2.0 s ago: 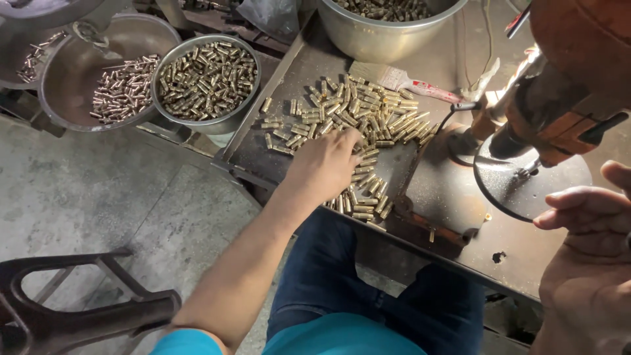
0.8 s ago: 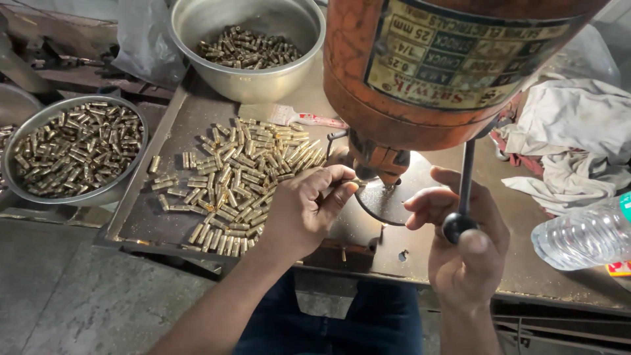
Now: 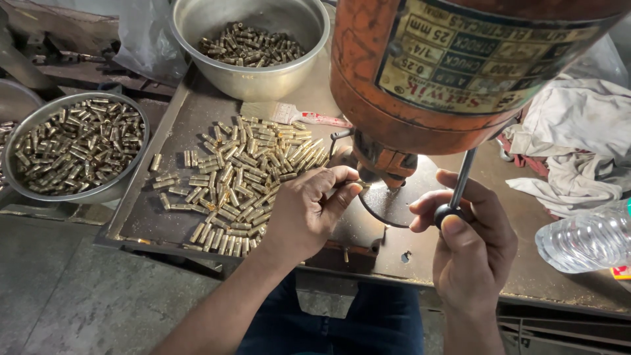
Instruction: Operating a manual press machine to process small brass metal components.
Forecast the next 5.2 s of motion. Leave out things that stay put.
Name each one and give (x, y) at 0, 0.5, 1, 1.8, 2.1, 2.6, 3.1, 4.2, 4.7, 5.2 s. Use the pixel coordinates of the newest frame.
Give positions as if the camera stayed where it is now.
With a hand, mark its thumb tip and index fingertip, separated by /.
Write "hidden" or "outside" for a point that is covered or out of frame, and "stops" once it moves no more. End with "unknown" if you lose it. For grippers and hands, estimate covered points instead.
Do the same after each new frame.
press feed lever with black ball knob: (456, 199) (477, 209) (477, 208) (491, 205) (484, 209) (479, 207) (467, 190) (477, 218) (487, 209) (485, 211)
small brass pin: (363, 183) (362, 182) (349, 175) hidden hidden hidden hidden hidden hidden hidden
left hand: (356, 188)/(352, 174) (356, 188)/(353, 175) (343, 185)/(339, 168) (305, 219)/(303, 203) (310, 221)/(309, 204) (358, 190)/(357, 178) (360, 194)/(357, 183) (360, 195)/(357, 182) (296, 171)/(302, 178) (309, 242)/(310, 225)
right hand: (454, 218)/(445, 181) (505, 248)/(448, 182) (510, 261)/(448, 179) (524, 255)/(456, 181) (525, 259)/(456, 185) (521, 249)/(453, 173) (453, 221)/(446, 167) (478, 234)/(442, 172) (544, 263)/(447, 168) (542, 262)/(446, 167)

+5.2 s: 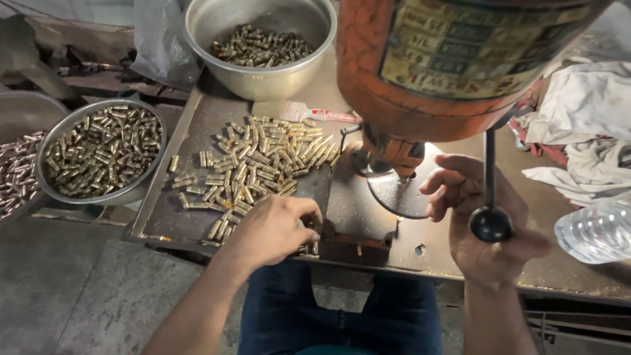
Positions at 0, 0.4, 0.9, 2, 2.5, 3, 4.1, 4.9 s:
press feed lever with black ball knob: (490, 201) (486, 204) (470, 200) (464, 178) (486, 203) (488, 201) (469, 198) (465, 195)
small brass pin: hidden (360, 176) (370, 182) (370, 185) (321, 179) hidden hidden hidden
left hand: (316, 238)/(317, 221) (353, 184)/(353, 172) (365, 187)/(360, 176) (365, 189)/(360, 176) (322, 171)/(322, 174) (320, 251)/(315, 235) (366, 189)/(360, 174) (367, 191)/(363, 176)
right hand: (548, 250)/(451, 159) (540, 273)/(438, 161) (468, 225)/(439, 160) (446, 204)/(442, 165) (528, 258)/(443, 156) (531, 252)/(449, 156) (472, 230)/(444, 163) (459, 220)/(443, 169)

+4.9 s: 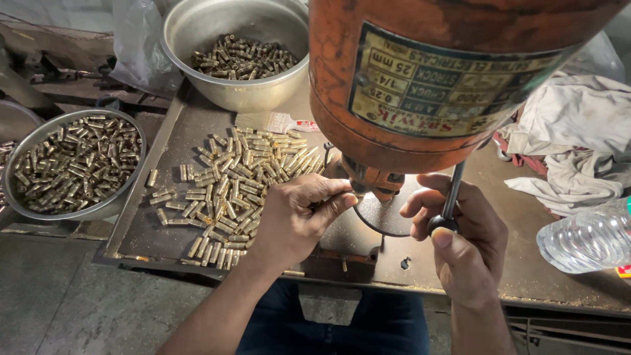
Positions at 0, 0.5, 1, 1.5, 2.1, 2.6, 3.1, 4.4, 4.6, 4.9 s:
press feed lever with black ball knob: (450, 205) (447, 192) (471, 211) (477, 208) (467, 214) (468, 215) (450, 205) (435, 186) (436, 192) (445, 200)
small brass pin: (358, 195) (358, 196) (328, 179) hidden hidden hidden hidden hidden hidden hidden
small brass pin: hidden hidden hidden hidden (336, 189) (357, 189) (358, 194) hidden hidden hidden
left hand: (353, 201)/(349, 186) (352, 202)/(349, 187) (319, 188)/(318, 186) (297, 241)/(299, 227) (330, 190)/(336, 188) (354, 196)/(349, 182) (354, 199)/(348, 187) (241, 166)/(247, 178) (262, 192)/(263, 187) (276, 220)/(272, 206)
right hand: (444, 231)/(428, 179) (437, 224)/(425, 176) (514, 264)/(432, 169) (520, 260)/(435, 166) (511, 271)/(429, 171) (517, 277)/(429, 171) (449, 233)/(432, 176) (572, 236)/(438, 159) (563, 227)/(432, 181) (549, 230)/(426, 197)

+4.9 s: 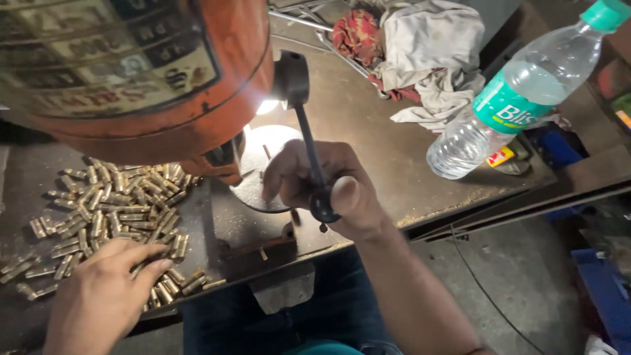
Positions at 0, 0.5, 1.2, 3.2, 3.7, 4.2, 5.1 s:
press feed lever with black ball knob: (317, 177) (315, 179) (317, 180) (340, 175) (340, 175) (340, 175) (350, 170)
left hand: (167, 261)/(159, 247) (170, 257)/(161, 245) (174, 244)/(169, 233) (197, 231)/(181, 225) (196, 230)/(181, 225) (196, 229)/(182, 225) (205, 214)/(198, 196)

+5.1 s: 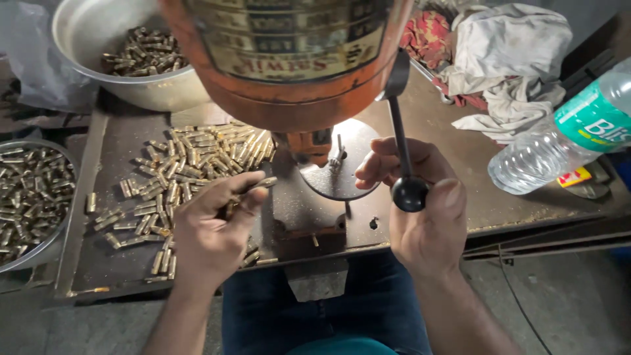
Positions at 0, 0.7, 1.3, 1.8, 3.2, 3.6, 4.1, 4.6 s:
press feed lever with black ball knob: (405, 170) (392, 179) (389, 173) (406, 183) (411, 160) (412, 166) (411, 172) (408, 172)
small brass pin: (265, 183) (294, 179) (294, 182) (294, 182) hidden hidden hidden hidden
left hand: (262, 193)/(258, 175) (289, 184)/(282, 174) stops
right hand: (457, 185)/(384, 151) (406, 198)/(363, 142) (384, 192)/(370, 145) (424, 215)/(366, 147) (470, 198)/(385, 139) (468, 203)/(387, 142) (462, 210)/(381, 147) (459, 207)/(380, 149)

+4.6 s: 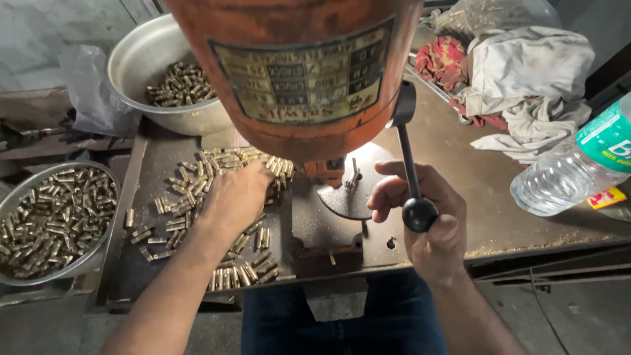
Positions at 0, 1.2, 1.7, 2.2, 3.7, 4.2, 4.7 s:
press feed lever with black ball knob: (414, 190) (393, 196) (391, 193) (389, 188) (408, 200) (408, 200) (393, 194)
small brass pin: hidden hidden hidden hidden (262, 226) (305, 196) (309, 198)
left hand: (264, 178)/(263, 180) (300, 203)/(296, 193) (302, 206)/(296, 193) (302, 206)/(296, 194) (261, 229)/(262, 221) (302, 203)/(297, 190) (304, 203)/(300, 192)
right hand: (455, 229)/(384, 169) (400, 217)/(374, 177) (395, 214)/(376, 181) (390, 207)/(375, 176) (445, 250)/(375, 177) (447, 255)/(374, 173) (395, 218)/(378, 178)

